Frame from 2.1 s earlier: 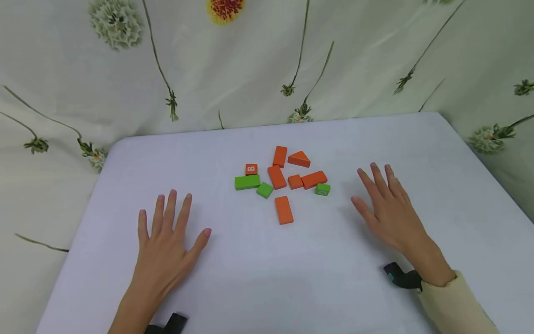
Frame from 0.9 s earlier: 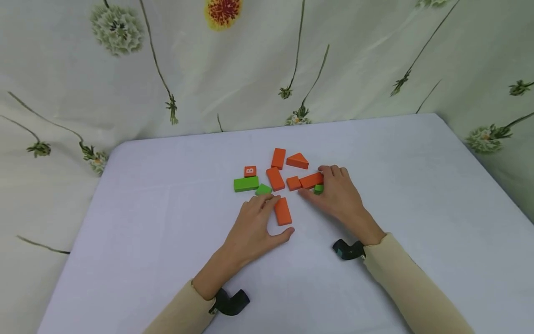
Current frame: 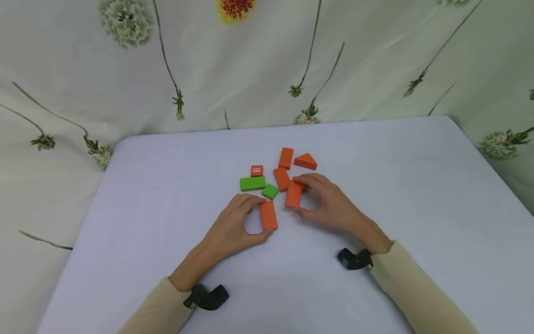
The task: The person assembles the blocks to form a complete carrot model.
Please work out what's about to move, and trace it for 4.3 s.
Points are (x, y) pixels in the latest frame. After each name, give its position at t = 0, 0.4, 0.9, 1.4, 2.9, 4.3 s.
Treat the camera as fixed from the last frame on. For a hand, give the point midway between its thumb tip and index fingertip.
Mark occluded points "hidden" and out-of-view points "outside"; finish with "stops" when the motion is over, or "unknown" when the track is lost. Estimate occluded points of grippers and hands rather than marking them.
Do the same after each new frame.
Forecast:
orange rectangular block: (294, 194) (282, 214) (281, 216) (282, 211) stops
orange rectangular block: (282, 179) (282, 179) (282, 179) (282, 179) (290, 187) (297, 210)
right hand: (284, 194) (272, 215) (271, 217) (273, 207) (279, 188) (284, 211)

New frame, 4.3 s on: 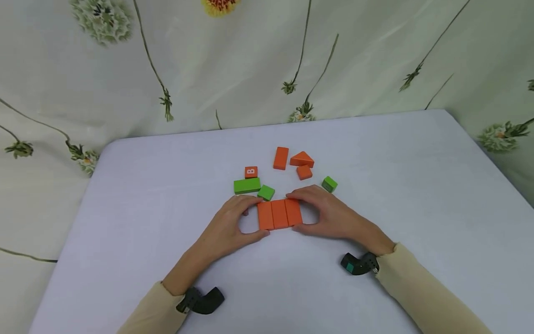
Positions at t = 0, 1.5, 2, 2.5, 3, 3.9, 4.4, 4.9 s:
small orange square block: (305, 172) (297, 177) (283, 206) (277, 233) stops
right hand: (280, 213) (290, 177) (276, 207) (269, 234) (270, 241) (268, 238) (257, 179) (244, 172)

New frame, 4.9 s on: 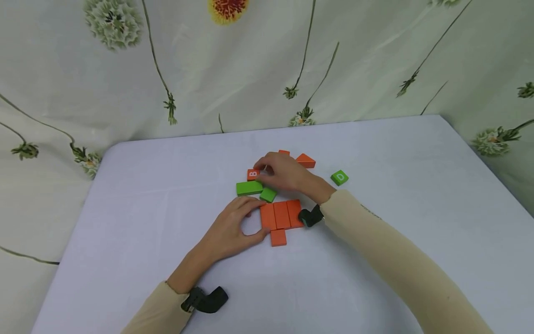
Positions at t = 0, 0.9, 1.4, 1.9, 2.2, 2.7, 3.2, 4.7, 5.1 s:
orange rectangular block: (284, 153) (284, 153) (284, 153) (284, 153) (284, 153) (284, 153) (284, 153) (285, 161) (288, 164)
orange square block with letter B: (253, 174) (274, 183) (285, 188) (295, 226) (295, 232) stops
right hand: (246, 174) (269, 185) (278, 188) (287, 226) (287, 233) (286, 236) (286, 236) (277, 170) (280, 173)

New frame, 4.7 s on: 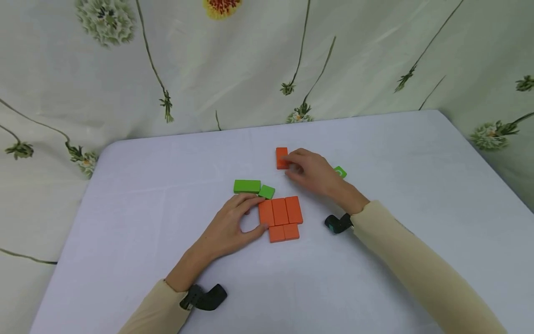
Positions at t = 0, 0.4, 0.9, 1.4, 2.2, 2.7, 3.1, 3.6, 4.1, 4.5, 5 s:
orange rectangular block: (282, 158) (285, 161) (290, 166) (297, 181) (288, 245) stops
orange triangular block: (303, 155) (303, 155) (303, 155) (303, 155) (303, 155) (303, 155) (303, 155) (303, 155) (304, 155) (302, 160) (300, 169)
right hand: (275, 167) (277, 170) (285, 169) (294, 183) (288, 246) (287, 251) (286, 251) (293, 202) (298, 157) (295, 160) (291, 168)

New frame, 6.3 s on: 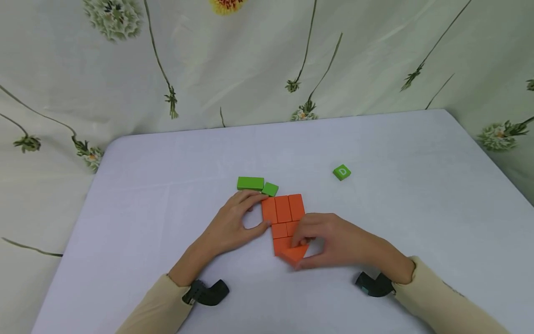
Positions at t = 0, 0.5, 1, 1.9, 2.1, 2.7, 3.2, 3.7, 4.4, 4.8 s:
green rectangular block: (251, 184) (251, 184) (251, 184) (251, 184) (251, 184) (251, 184) (251, 184) (250, 183) (265, 174) (278, 187)
small green square block: (270, 189) (270, 189) (270, 189) (270, 189) (270, 189) (269, 188) (269, 187) (270, 181) (283, 174) (283, 174)
right hand: (285, 258) (283, 263) (281, 263) (291, 201) (282, 185) (259, 186) (259, 184) (250, 185) (264, 175) (277, 186)

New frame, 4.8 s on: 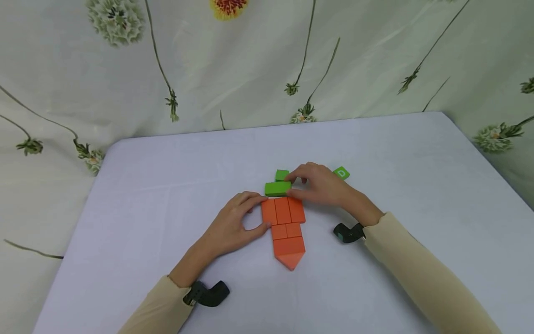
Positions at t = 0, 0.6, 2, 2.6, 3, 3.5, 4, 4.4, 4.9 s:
green square block with letter D: (341, 173) (341, 173) (341, 172) (335, 169) (322, 172) (302, 177) (296, 180) stops
right hand: (276, 188) (279, 190) (324, 175) (322, 171) (310, 174) (291, 181) (288, 183) (287, 183) (277, 174)

